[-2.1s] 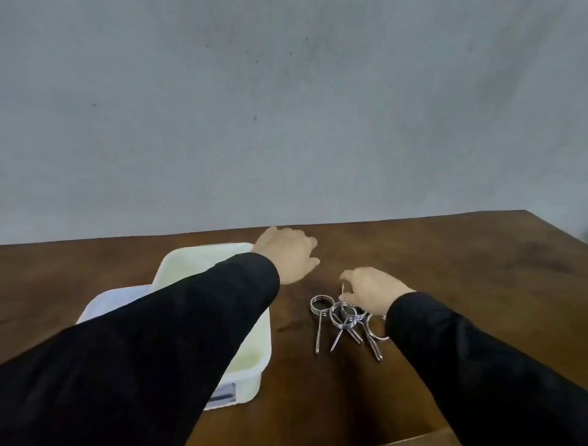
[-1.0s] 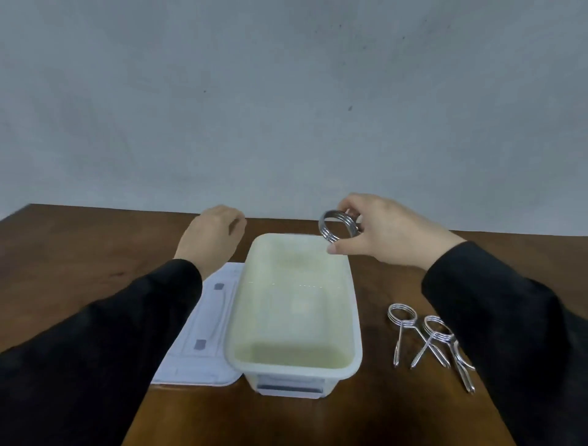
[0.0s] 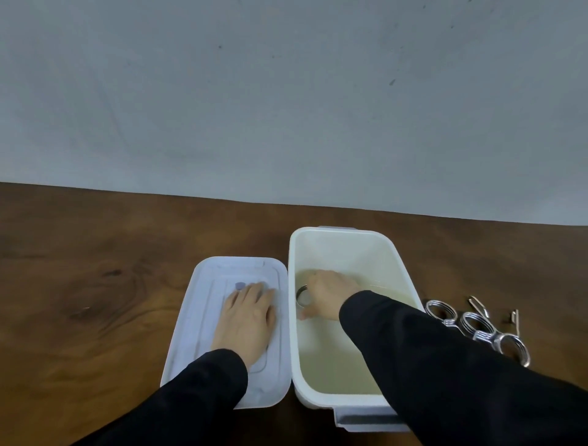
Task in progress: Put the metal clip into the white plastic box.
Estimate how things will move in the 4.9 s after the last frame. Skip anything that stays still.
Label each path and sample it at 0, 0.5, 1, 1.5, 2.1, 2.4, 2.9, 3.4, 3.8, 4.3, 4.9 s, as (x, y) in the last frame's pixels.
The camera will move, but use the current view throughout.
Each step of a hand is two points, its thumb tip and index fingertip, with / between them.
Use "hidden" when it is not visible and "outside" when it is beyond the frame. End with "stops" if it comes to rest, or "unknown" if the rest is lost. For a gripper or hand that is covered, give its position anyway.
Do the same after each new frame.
metal spring clip: (444, 315) (444, 315) (420, 312) (419, 210) (309, 358) (316, 366) (321, 363) stops
metal spring clip: (479, 327) (479, 327) (479, 327) (479, 327) (479, 327) (479, 327) (446, 323) (437, 289) (469, 197) (382, 241) (320, 290)
right hand: (300, 314)/(312, 301) (430, 290)/(443, 288) (417, 316)/(426, 326) (409, 222)/(418, 230) (323, 375)/(327, 358) (317, 364)/(315, 351) (446, 319)/(448, 311) (446, 297)/(447, 299) (490, 178)/(474, 166) (387, 198)/(348, 226) (316, 313)/(309, 286)

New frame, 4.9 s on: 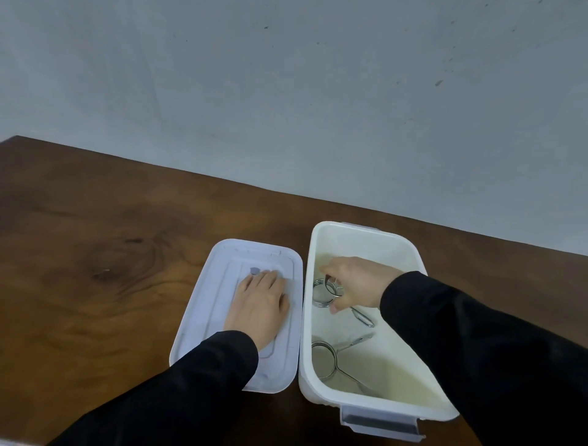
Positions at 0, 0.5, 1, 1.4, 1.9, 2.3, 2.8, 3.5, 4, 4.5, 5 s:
metal spring clip: (336, 287) (321, 294) (326, 287) stops
metal spring clip: (538, 377) (538, 377) (538, 377) (538, 377) (538, 377) (538, 377) (538, 377) (520, 378) (505, 256) (338, 341) (324, 356)
left hand: (282, 292)/(283, 285) (283, 292)/(283, 284) (284, 292)/(282, 284) (282, 293)/(281, 286) (285, 292)/(283, 284) (284, 293)/(283, 286) (281, 299)/(281, 283) (277, 306)/(279, 283) (284, 296)/(284, 285) (284, 293)/(282, 286) (286, 292)/(283, 283)
right hand: (330, 309)/(326, 281) (320, 313)/(310, 285) (323, 312)/(317, 276) (330, 303)/(330, 279) (330, 303)/(313, 274) (327, 307)/(313, 272) (495, 278)/(485, 282) (508, 365)/(504, 368) (478, 231)/(490, 252) (354, 316)/(353, 321) (333, 338)/(335, 341)

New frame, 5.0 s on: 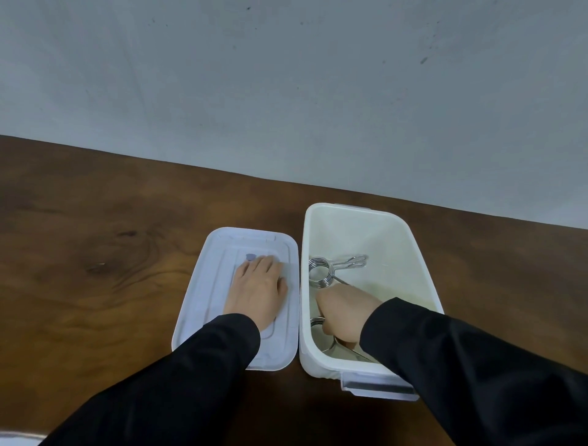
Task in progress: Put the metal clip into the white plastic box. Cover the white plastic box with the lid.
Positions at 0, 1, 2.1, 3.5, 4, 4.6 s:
pale plastic box lid: hidden hidden (244, 229) (361, 285) (367, 285) (368, 285)
left hand: (283, 275)/(279, 267) (281, 273)/(280, 263) (197, 288)/(206, 271) (324, 305)/(303, 261) (387, 408)/(403, 330) (394, 351)/(400, 323)
right hand: (330, 315)/(333, 317) (326, 310)/(336, 307) (332, 274)/(324, 276) (401, 219)/(393, 215) (353, 206)/(357, 215) (353, 211)/(360, 213)

